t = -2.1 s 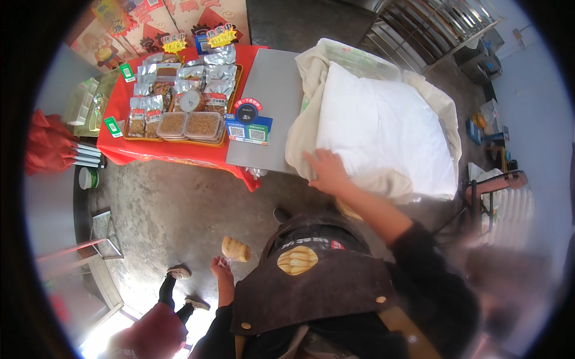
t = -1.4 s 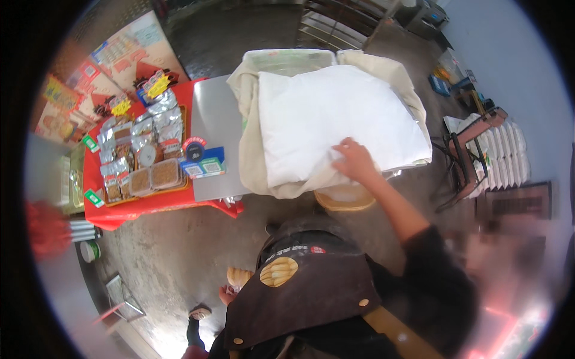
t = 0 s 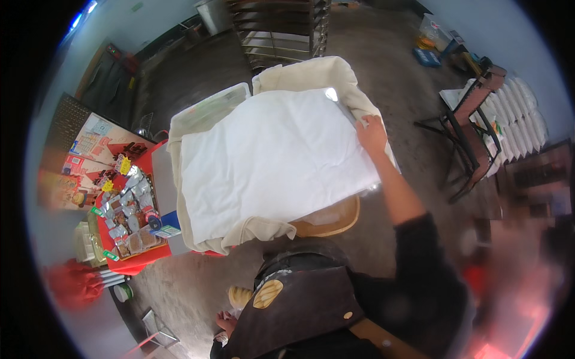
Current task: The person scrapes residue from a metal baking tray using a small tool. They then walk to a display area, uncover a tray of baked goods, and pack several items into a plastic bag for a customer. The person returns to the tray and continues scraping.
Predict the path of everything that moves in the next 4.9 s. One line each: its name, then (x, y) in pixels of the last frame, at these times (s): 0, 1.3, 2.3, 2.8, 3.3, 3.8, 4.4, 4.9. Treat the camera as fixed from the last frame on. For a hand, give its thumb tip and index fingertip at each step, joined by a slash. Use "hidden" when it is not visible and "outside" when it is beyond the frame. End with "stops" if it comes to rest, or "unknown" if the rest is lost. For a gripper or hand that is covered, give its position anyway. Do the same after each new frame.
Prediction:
clear plastic bag of baked flatbreads: (240, 297) (245, 309) (153, 299) (143, 243) (179, 228) (193, 214) (199, 207) (202, 203)
left hand: (212, 313)/(215, 310) (228, 325)/(229, 319) (126, 317)/(121, 289) (109, 248)/(108, 216) (151, 214)/(150, 189) (166, 203)/(163, 187) (165, 198)/(151, 187) (200, 225)/(187, 220)
right hand: (354, 127)/(360, 123) (341, 155)/(340, 149) (140, 292)/(135, 290) (150, 211)/(145, 204) (199, 197)/(196, 189) (198, 190)/(193, 183) (208, 173)/(208, 166) (267, 186)/(266, 179)

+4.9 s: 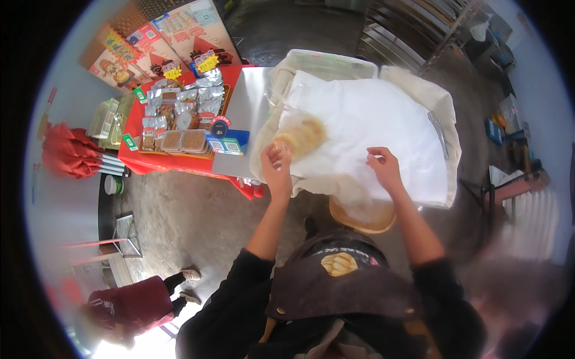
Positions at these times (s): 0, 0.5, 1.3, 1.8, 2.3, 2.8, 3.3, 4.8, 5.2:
white quilted cover: (368, 135) (380, 141) (382, 135) (382, 135) (382, 135) (382, 135) hidden hidden hidden
left hand: (287, 155)/(273, 143) (388, 211)/(390, 200) (451, 177)/(451, 173) (485, 151)/(484, 148) (493, 126)/(492, 125) (482, 95)/(481, 95) (474, 63)/(471, 63) (440, 21)/(438, 22) (444, 21)/(441, 22)
right hand: (370, 156)/(369, 151) (424, 204)/(419, 203) (477, 218)/(468, 220) (471, 237)/(472, 238) (486, 186)/(487, 188) (486, 137)/(487, 138) (486, 119)/(486, 120) (434, 32)/(432, 32) (415, 20)/(417, 20)

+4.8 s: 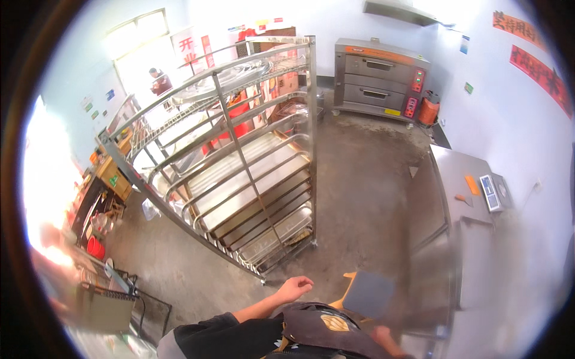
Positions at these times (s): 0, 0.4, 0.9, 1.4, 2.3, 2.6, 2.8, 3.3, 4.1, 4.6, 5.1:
small thin metal scraping blade: hidden hidden hidden hidden (484, 277) (484, 277) (484, 277) (480, 282) (490, 254) (492, 246) (490, 244)
left hand: (310, 287)/(311, 284) (306, 292)/(304, 288) (357, 283)/(379, 265) (361, 278)/(391, 273) (349, 204)/(346, 205) (357, 201)/(356, 201) (386, 190)/(386, 191) (399, 187)/(397, 189) (385, 211)/(381, 214) (379, 216)/(375, 219) (375, 216)/(371, 219)
right hand: (370, 334)/(373, 332) (371, 285)/(369, 287) (325, 252)/(325, 253) (373, 268)/(373, 271) (416, 263)/(415, 265) (456, 263)/(455, 265) (468, 282)/(468, 283) (477, 289)/(476, 292) (487, 262)/(488, 260) (489, 252)/(490, 250) (490, 252)/(491, 249)

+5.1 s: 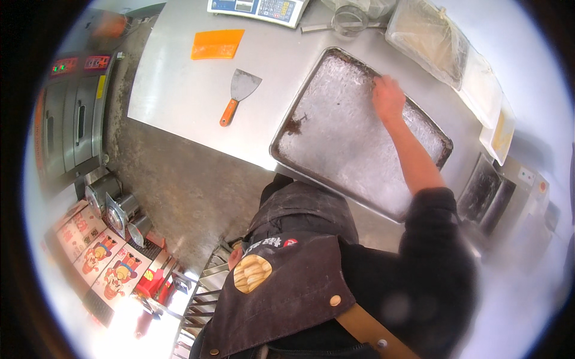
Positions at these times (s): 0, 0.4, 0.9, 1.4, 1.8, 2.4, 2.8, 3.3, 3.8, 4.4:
small thin metal scraping blade: (367, 83) (362, 85) (357, 86) (327, 101) (356, 80) (325, 114) (336, 118) (341, 131) (262, 202) (200, 262)
left hand: (240, 247)/(243, 245) (243, 247)/(246, 245) (244, 246)/(247, 243) (241, 241)/(244, 238) (244, 240)/(246, 237) (247, 246)/(249, 242) (244, 218)/(245, 220) (305, 169)/(300, 172) (257, 200)/(261, 207) (223, 263)/(228, 259)
right hand: (378, 88)/(376, 80) (377, 87)/(372, 77) (370, 90)/(366, 86) (339, 106)/(334, 103) (361, 88)/(359, 86) (335, 121)/(334, 118) (338, 113)/(337, 109) (341, 127)/(342, 122) (344, 96)/(343, 89) (202, 256)/(197, 261)

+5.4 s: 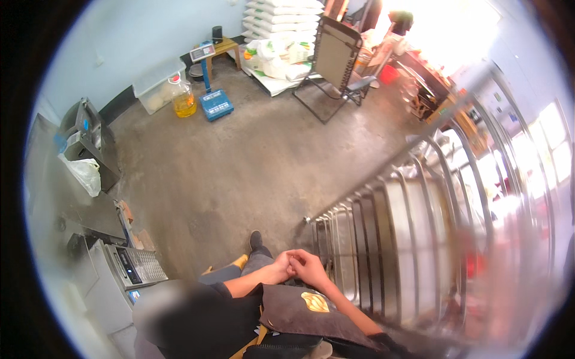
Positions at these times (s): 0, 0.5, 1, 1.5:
left hand: (295, 249)/(301, 253) (273, 135)/(279, 137) (233, 140)/(229, 145) (324, 87)/(322, 88)
right hand: (292, 260)/(290, 254) (302, 160)/(301, 158) (339, 172)/(339, 173) (372, 138)/(371, 138)

